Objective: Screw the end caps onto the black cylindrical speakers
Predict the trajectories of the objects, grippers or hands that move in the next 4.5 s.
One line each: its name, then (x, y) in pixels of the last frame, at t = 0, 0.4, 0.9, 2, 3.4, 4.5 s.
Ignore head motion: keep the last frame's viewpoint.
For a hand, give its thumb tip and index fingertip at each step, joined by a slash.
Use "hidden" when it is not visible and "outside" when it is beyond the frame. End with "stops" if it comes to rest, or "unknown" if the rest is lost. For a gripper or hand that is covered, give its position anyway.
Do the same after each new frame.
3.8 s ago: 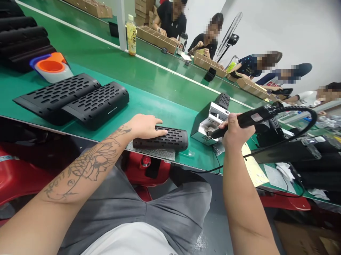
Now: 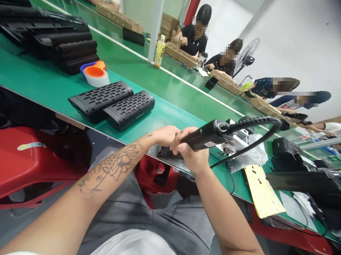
black electric screwdriver: (204, 137) (281, 135) (274, 144) (273, 157) (272, 135) (231, 140)
black perforated cylindrical speaker: (173, 152) (185, 137) (192, 95) (203, 105) stops
black perforated cylindrical speaker: (130, 110) (130, 110) (130, 110) (179, 147) (180, 147) (175, 148)
left hand: (179, 142)/(177, 141) (166, 146)/(169, 126) (191, 109)/(184, 92) (173, 155)/(189, 142) (181, 153)/(189, 139) (185, 140)/(176, 141)
right hand: (178, 145)/(183, 139) (267, 123)/(262, 130) (257, 134)/(253, 140) (252, 151)/(241, 147) (258, 124)/(257, 131) (206, 139)/(206, 138)

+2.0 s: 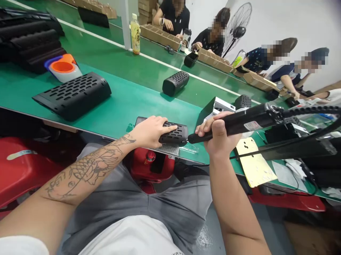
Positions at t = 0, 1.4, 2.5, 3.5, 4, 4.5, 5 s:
black electric screwdriver: (239, 123) (250, 105) (192, 111) (252, 108) (223, 108) (164, 102) (162, 108)
black perforated cylindrical speaker: (162, 133) (163, 132) (158, 135) (164, 134) (164, 134) (158, 136) (151, 138)
left hand: (159, 142)/(174, 127) (165, 139)/(173, 124) (167, 125)/(162, 128) (168, 124)/(163, 126) (169, 125)/(165, 128) unknown
right hand: (215, 119)/(213, 120) (235, 95)/(237, 104) (166, 114)/(176, 116) (241, 95)/(242, 106) (203, 105)/(200, 109) (134, 104)/(153, 106) (130, 119)/(151, 119)

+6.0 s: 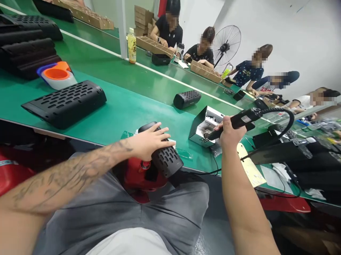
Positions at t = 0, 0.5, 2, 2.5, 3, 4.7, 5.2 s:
black electric screwdriver: (238, 121) (227, 131) (237, 123) (207, 125) (188, 123) (167, 114) (156, 117)
black perforated cylindrical speaker: (161, 149) (158, 138) (159, 140) (155, 141) (151, 144) hidden hidden
left hand: (150, 158)/(175, 147) (158, 151)/(165, 127) (165, 136)/(162, 125) (166, 135)/(158, 133) (167, 135)/(157, 137) unknown
right hand: (225, 113)/(227, 120) (212, 129)/(210, 128) (224, 113)/(226, 120) (194, 125)/(192, 125) (162, 126)/(173, 127) (137, 120)/(151, 118) (124, 127)/(144, 129)

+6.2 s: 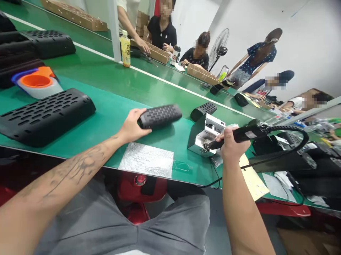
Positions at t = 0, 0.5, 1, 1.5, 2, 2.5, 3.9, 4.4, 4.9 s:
black electric screwdriver: (239, 135) (244, 152) (255, 165) (241, 171) (218, 161) (216, 164) (187, 151) (186, 153) (242, 129)
black perforated cylindrical speaker: (160, 116) (159, 98) stops
black perforated cylindrical speaker: (47, 117) (47, 117) (95, 128) (153, 158) (152, 157) (152, 158) (151, 160) (150, 161) (158, 158)
left hand: (149, 130)/(147, 110) (150, 108)/(143, 91) (109, 137)/(110, 109) (154, 169)/(172, 150) (154, 170)/(172, 150) (153, 168)/(171, 150) (164, 147)/(155, 149) (164, 147)/(155, 151) (164, 146)/(157, 148)
right hand: (226, 125)/(229, 131) (226, 142)/(227, 150) (234, 157)/(227, 157) (223, 169)/(214, 158) (187, 168)/(194, 160) (185, 170)/(193, 163) (155, 159)/(171, 149) (149, 164)/(166, 156) (233, 118)/(233, 127)

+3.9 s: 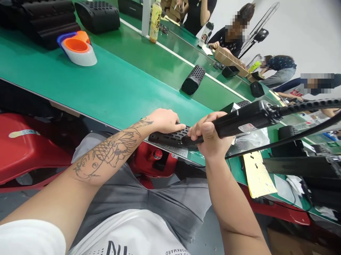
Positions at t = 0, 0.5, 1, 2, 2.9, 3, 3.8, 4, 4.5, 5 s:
black electric screwdriver: (232, 123) (228, 126) (277, 121) (210, 112) (201, 122) (234, 126) (285, 138) (289, 146) (266, 142) (260, 142)
black perforated cylindrical speaker: (173, 137) (173, 137) (179, 137) (170, 138) (169, 139) (175, 135) (181, 135) stops
left hand: (186, 127)/(175, 129) (186, 128)/(175, 131) (186, 127)/(176, 129) (173, 133)/(172, 134) (173, 133)/(175, 131) (173, 128)/(172, 124) (179, 147)/(183, 127) stops
right hand: (203, 123)/(206, 124) (191, 130)/(199, 130) (270, 107)/(265, 119) (187, 110)/(189, 112) (170, 122)/(178, 126) (218, 114)/(211, 119) (277, 125)/(266, 130) (273, 138)/(258, 139) (238, 134)/(237, 137) (231, 139)/(231, 140)

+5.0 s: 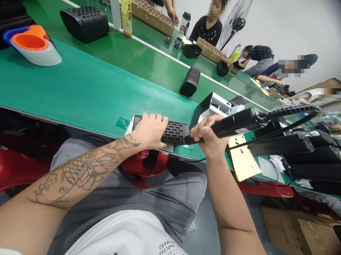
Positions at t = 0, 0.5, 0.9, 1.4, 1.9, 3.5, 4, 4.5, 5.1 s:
black electric screwdriver: (228, 126) (252, 106) (249, 113) (204, 110) (198, 112) (167, 94) (157, 99) (171, 107) (248, 152)
black perforated cylindrical speaker: (163, 131) (162, 130) (161, 131) (158, 131) (157, 131) (150, 136) (149, 135) (148, 133) (180, 68)
left hand: (164, 144)/(163, 121) (163, 143)/(164, 117) (165, 122)/(158, 120) (167, 124)/(159, 123) (167, 123)/(159, 125) (157, 128)/(157, 128) (154, 132)/(156, 129) (156, 132)/(159, 127) (198, 82)/(182, 83)
right hand: (201, 127)/(205, 128) (242, 94)/(238, 103) (241, 101)/(235, 111) (180, 108)/(186, 110) (166, 119)/(178, 120) (132, 96)/(151, 98) (122, 110)/(146, 112) (144, 116)/(154, 115) (267, 146)/(249, 145)

